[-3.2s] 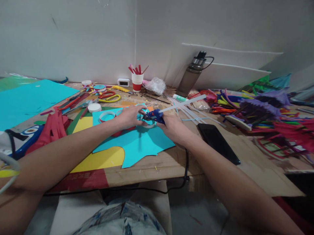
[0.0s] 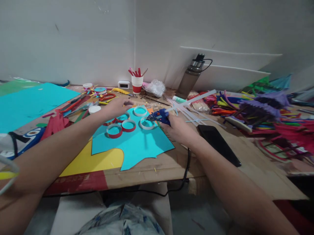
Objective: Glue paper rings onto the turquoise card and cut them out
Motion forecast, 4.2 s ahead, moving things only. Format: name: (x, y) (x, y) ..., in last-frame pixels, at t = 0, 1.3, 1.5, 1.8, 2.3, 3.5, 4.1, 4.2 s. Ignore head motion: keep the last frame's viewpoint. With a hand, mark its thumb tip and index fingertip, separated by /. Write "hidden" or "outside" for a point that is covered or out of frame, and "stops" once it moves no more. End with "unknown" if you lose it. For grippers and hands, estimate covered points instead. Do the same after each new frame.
left hand: (131, 106)/(134, 105) (145, 119)/(146, 113) (147, 124)/(147, 111) stops

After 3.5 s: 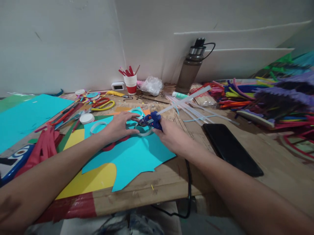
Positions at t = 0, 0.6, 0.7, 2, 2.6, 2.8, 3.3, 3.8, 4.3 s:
left hand: (141, 131)/(141, 117) (141, 132)/(142, 116) (141, 132)/(142, 116) (138, 124)/(141, 116) (138, 127)/(142, 118) stops

